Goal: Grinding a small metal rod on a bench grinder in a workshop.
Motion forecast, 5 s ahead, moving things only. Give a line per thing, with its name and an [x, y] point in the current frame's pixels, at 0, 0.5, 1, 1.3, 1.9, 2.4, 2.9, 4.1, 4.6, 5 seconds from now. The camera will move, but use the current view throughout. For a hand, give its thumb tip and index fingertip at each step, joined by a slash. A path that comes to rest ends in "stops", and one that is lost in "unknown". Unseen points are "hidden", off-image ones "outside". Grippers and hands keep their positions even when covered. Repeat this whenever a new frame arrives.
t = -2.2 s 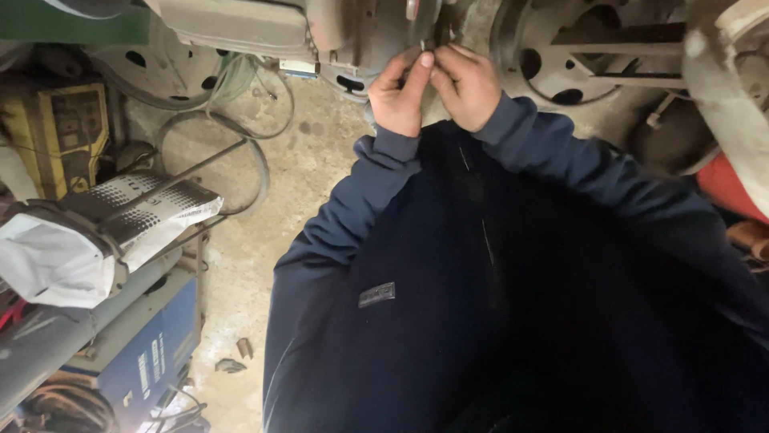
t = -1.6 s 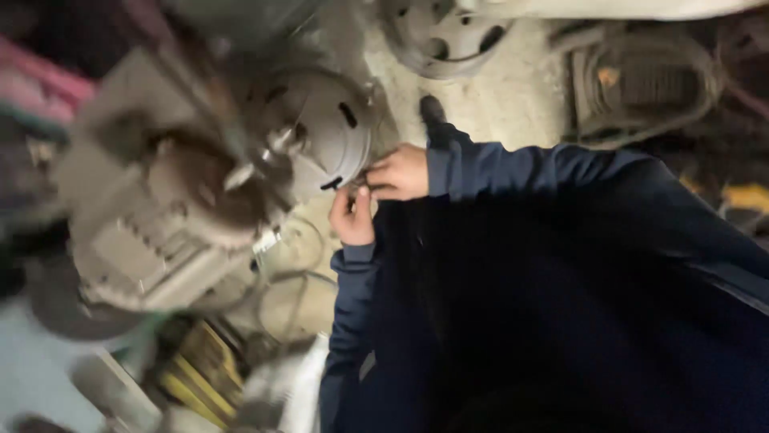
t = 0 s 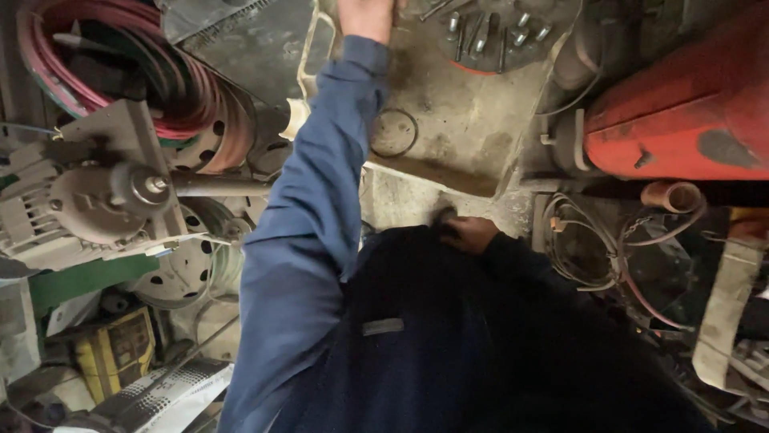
steel bolt with blue head: hidden hidden hidden hidden hidden hidden hidden [197, 240] [175, 228] [174, 221]
right hand: [444, 241]/[446, 228] [443, 241]/[447, 229] [449, 242]/[446, 230] [403, 233]/[398, 216] [335, 133]/[313, 117] [340, 134]/[310, 109] [346, 133]/[334, 119] [212, 245]/[200, 231] [187, 229]/[184, 214] [188, 222]/[187, 209]

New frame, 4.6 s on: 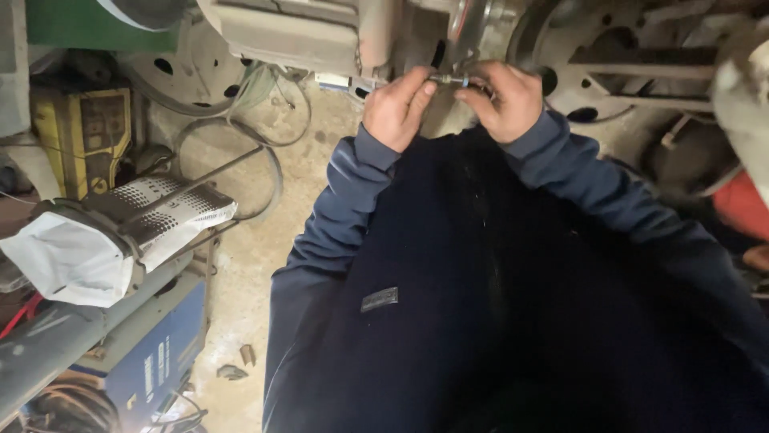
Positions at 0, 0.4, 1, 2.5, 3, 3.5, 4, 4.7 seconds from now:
steel bolt with blue head: [451, 79] [456, 69] [452, 66] [459, 59] [453, 59] [456, 63] stops
left hand: [433, 83]/[432, 72] [437, 73]/[434, 69] [433, 60]/[434, 86] [439, 62]/[442, 57] [431, 52]/[437, 76] [442, 68]/[439, 58] [445, 61]/[437, 61] [449, 65]/[435, 67]
right hand: [460, 89]/[472, 68] [466, 81]/[478, 63] [467, 63]/[466, 74] [466, 65]/[476, 56] [473, 58]/[474, 81] [464, 77]/[478, 54] [468, 64]/[482, 54] [480, 51]/[481, 89]

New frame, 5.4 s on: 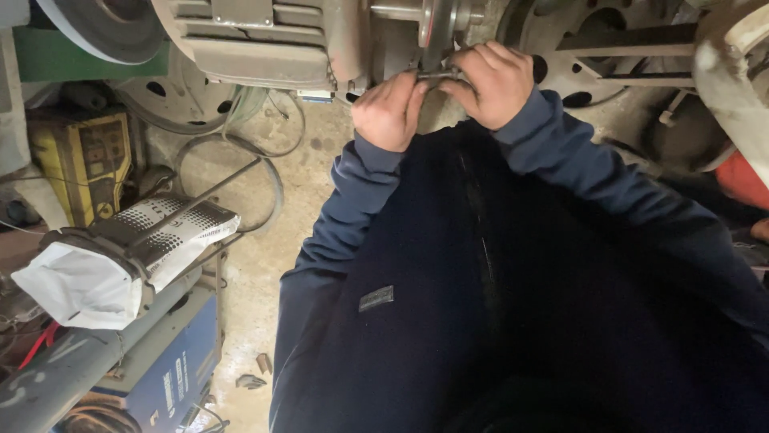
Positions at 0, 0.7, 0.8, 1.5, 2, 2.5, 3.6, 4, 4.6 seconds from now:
left hand: [424, 83]/[417, 80] [430, 74]/[417, 83] [430, 75]/[415, 86] [425, 83]/[436, 90] [422, 79]/[432, 80] [423, 79]/[431, 82] [423, 118]/[411, 83] [438, 129]/[412, 80] [440, 128]/[417, 76]
right hand: [440, 87]/[455, 64] [452, 54]/[463, 89] [454, 55]/[464, 92] [440, 73]/[429, 108] [440, 71]/[424, 104] [440, 72]/[418, 105] [441, 93]/[446, 75] [443, 85]/[451, 65] [442, 82]/[452, 67]

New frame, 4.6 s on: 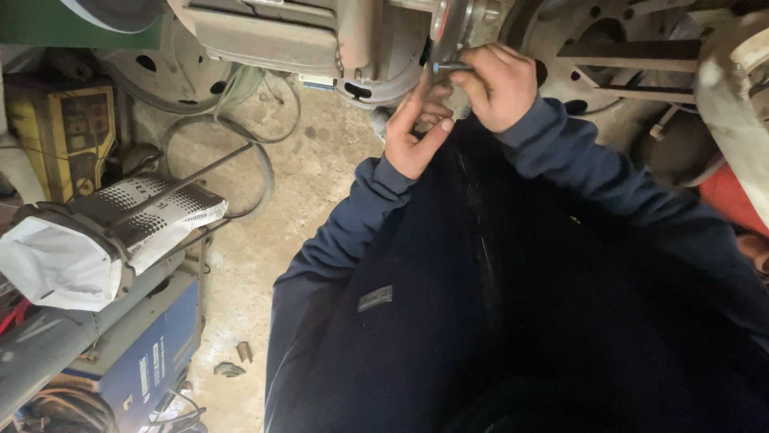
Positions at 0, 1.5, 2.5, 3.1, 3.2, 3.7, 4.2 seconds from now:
steel bolt with blue head: [448, 66] [442, 65] [428, 84] [426, 77] [430, 81] [440, 147] [534, 202]
left hand: [446, 123]/[428, 69] [435, 112]/[423, 71] [422, 94]/[413, 73] [426, 105]/[416, 74] [428, 109]/[420, 77] [432, 110]/[451, 135] [513, 182]/[516, 186]
right hand: [453, 76]/[464, 62] [462, 49]/[463, 80] [434, 97]/[430, 93] [428, 89]/[421, 91] [429, 89]/[422, 92] [452, 162]/[452, 152] [547, 248]/[557, 232]

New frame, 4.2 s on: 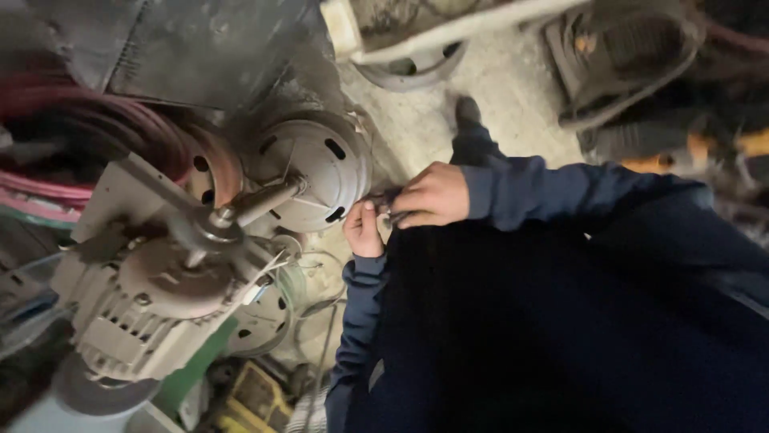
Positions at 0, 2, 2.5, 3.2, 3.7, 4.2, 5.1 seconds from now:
left hand: [368, 203]/[376, 199] [466, 130]/[462, 126] [468, 127]/[464, 122] [436, 145]/[449, 153] [435, 158]/[421, 144] [431, 157]/[423, 142] [362, 283]/[354, 274]

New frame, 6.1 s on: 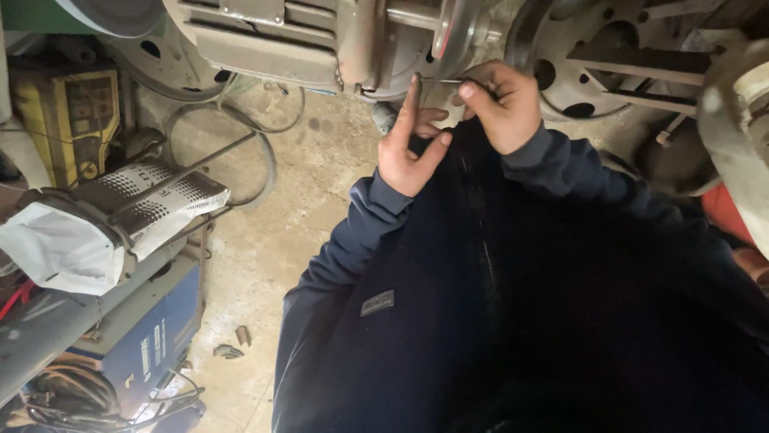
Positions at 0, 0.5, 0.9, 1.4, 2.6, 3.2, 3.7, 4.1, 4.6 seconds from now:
left hand: [445, 137]/[411, 78] [448, 138]/[416, 75] [440, 132]/[410, 73] [449, 136]/[424, 75] [438, 129]/[423, 79] [434, 126]/[419, 77] [434, 126]/[414, 77] [445, 129]/[421, 73] [441, 130]/[413, 72]
right hand: [465, 88]/[462, 88] [468, 84]/[467, 84] [462, 80]/[461, 85] [477, 76]/[471, 89] [482, 59]/[472, 98] [480, 55]/[478, 95] [463, 84]/[463, 92] [468, 85]/[483, 78] [461, 78]/[472, 67]

